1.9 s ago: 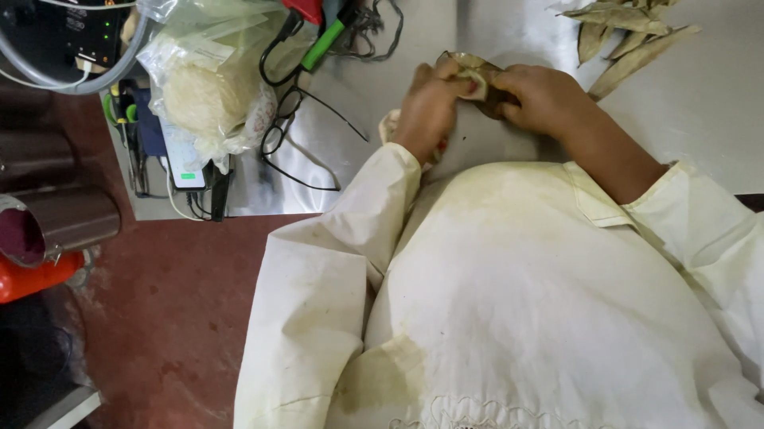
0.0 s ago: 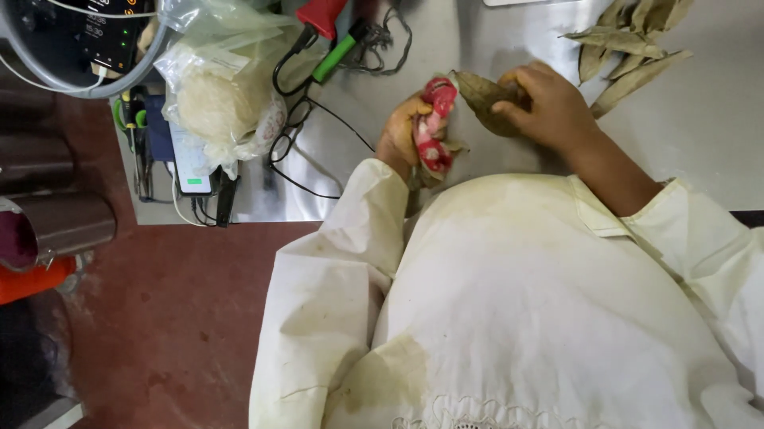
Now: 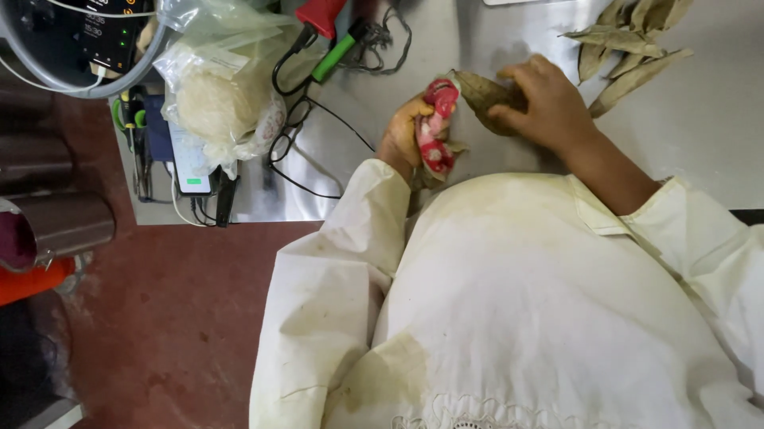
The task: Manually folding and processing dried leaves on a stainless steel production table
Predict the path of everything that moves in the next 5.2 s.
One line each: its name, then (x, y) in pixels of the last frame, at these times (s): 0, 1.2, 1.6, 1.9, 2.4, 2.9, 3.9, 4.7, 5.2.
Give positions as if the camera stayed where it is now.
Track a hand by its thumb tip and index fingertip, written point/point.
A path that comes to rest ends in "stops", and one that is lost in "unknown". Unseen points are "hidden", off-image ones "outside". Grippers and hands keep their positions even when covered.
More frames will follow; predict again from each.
red and white cloth: (436, 129) (443, 129) (451, 105) (466, 110) (435, 107) (442, 130) (432, 137) (444, 130) (448, 133)
broad dried leaf: (489, 101) (514, 26) (509, 54) (498, 67) (492, 62) (488, 83) (487, 94) stops
left hand: (434, 112)/(450, 108) (447, 108)/(451, 88) (458, 95)/(460, 84) (475, 112)/(493, 86) (436, 109)/(452, 74) (459, 124)/(473, 93) (463, 133)/(479, 114) (473, 106)/(486, 92) (470, 110)/(481, 108)
right hand: (497, 115)/(501, 84) (537, 27)/outside (522, 63)/(509, 17) (513, 64)/(498, 28) (505, 73)/(496, 34) (498, 96)/(487, 87) (484, 132)/(484, 70) (480, 132)/(482, 70) (479, 151)/(482, 72)

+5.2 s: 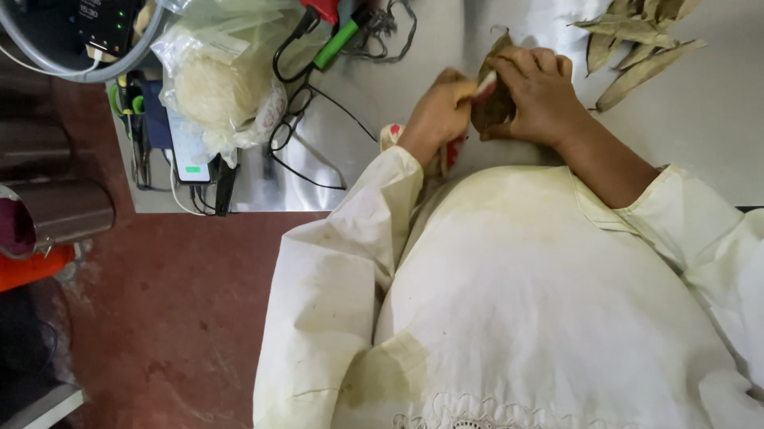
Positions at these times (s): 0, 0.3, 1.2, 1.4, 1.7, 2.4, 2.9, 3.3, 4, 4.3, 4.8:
red and white cloth: (451, 125) (437, 146) (452, 138) (452, 139) (453, 140) (491, 141) (449, 131) (448, 132) (469, 138) (473, 141) (465, 118)
broad dried leaf: (493, 88) (494, 88) outside outside outside hidden hidden hidden hidden hidden hidden
narrow dried leaf: (646, 70) (646, 70) hidden hidden hidden hidden (622, 83) (616, 65) (505, 95) (516, 108) (527, 112)
left hand: (474, 101)/(486, 100) (476, 134)/(475, 129) (457, 119)/(468, 119) (457, 121)/(471, 118) (458, 122)/(473, 120) (518, 116)/(520, 124) (460, 115)/(470, 113) (461, 108)/(474, 100) (498, 95)/(493, 94) (498, 99)/(495, 102) (476, 82)/(477, 68)
right hand: (483, 144)/(488, 61) (493, 136)/(489, 61) outside outside outside (701, 74)/(691, 66) (644, 88)/(633, 55) (629, 82)/(622, 63) (507, 111)/(504, 92) (530, 94)/(521, 84) (528, 108)/(515, 86)

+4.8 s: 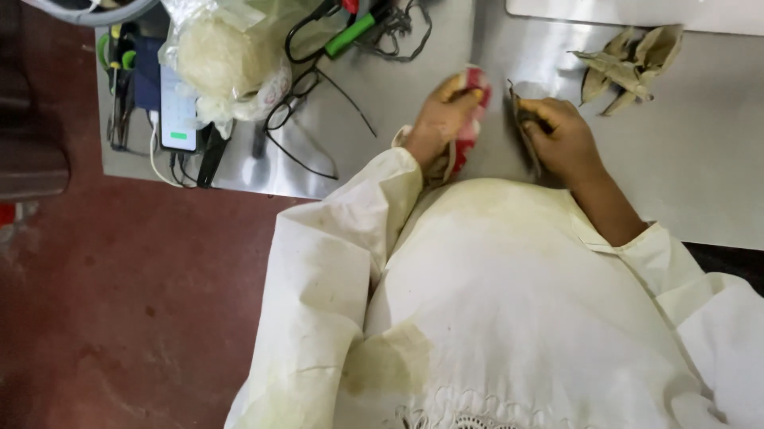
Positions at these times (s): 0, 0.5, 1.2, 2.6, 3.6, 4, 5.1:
red and white cloth: (466, 125) (465, 122) (444, 132) (452, 120) (454, 113) (452, 114) (436, 111)
narrow dried leaf: (524, 129) (507, 133) (513, 129) (505, 114) (490, 106) (495, 113) (503, 96)
left hand: (482, 91)/(484, 78) (505, 104)/(498, 105) (499, 137)/(505, 122) (470, 104)/(479, 86) (468, 88)/(477, 81) (490, 95)/(490, 85) (448, 74)/(444, 75)
right hand: (527, 125)/(518, 102) (519, 139)/(515, 98) (525, 150)/(508, 96) (496, 142)/(499, 102) (508, 156)/(490, 132) (514, 158)/(491, 133) (533, 116)/(534, 115)

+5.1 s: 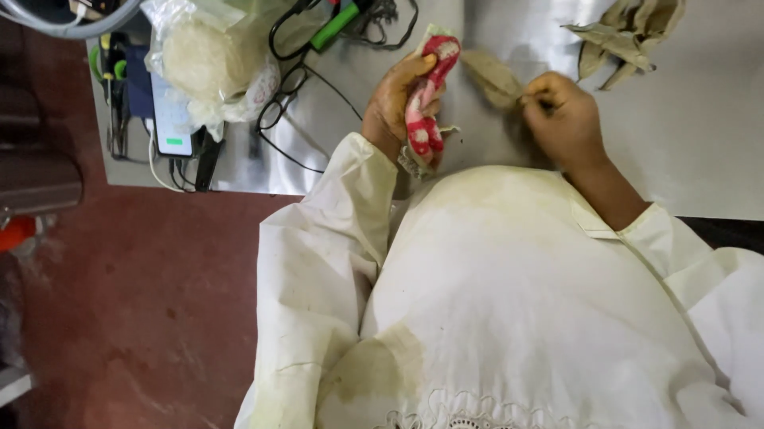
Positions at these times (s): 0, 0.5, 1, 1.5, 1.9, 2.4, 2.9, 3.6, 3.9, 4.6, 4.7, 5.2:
red and white cloth: (426, 101) (457, 119) (453, 103) (446, 104) (428, 96) (449, 93) (430, 112) (429, 111) (424, 105) (424, 104) (428, 102) (426, 95)
narrow dried leaf: (495, 80) (499, 87) (505, 91) (505, 91) (509, 83) (509, 87) (500, 76) (500, 76) (505, 81) (506, 78) (502, 74) (505, 89)
left hand: (435, 62)/(432, 63) (514, 98)/(508, 85) (492, 86)/(493, 67) (467, 52)/(467, 40) (426, 69)/(431, 63) (482, 87)/(497, 50) (512, 83)/(495, 67) (493, 81)/(484, 60) (475, 79)/(472, 52) (481, 79)/(481, 62) (492, 86)/(499, 77) (506, 66)/(491, 58)
right hand: (528, 99)/(528, 98) (529, 114)/(538, 103) (523, 116)/(535, 104) (527, 116)/(524, 93) (501, 114)/(504, 81) (513, 123)/(505, 98) (527, 133)/(510, 116) (530, 134)/(507, 107) (528, 132)/(505, 102) (529, 134)/(506, 104) (529, 134)/(507, 107) (529, 142)/(505, 106)

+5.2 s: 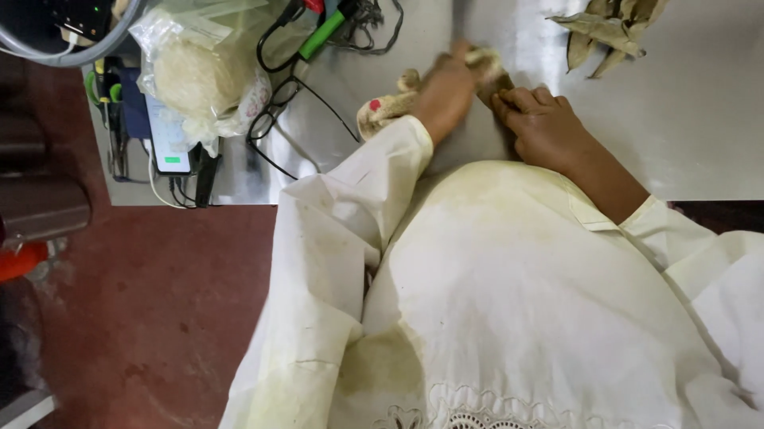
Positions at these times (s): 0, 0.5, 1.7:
red and white cloth: (415, 98) (417, 100) (435, 107)
narrow dried leaf: (494, 86) (502, 88) outside
left hand: (492, 63)/(477, 56) (481, 75)/(482, 63) (456, 51)/(457, 62)
right hand: (522, 137)/(496, 103) (522, 134)/(500, 107) outside

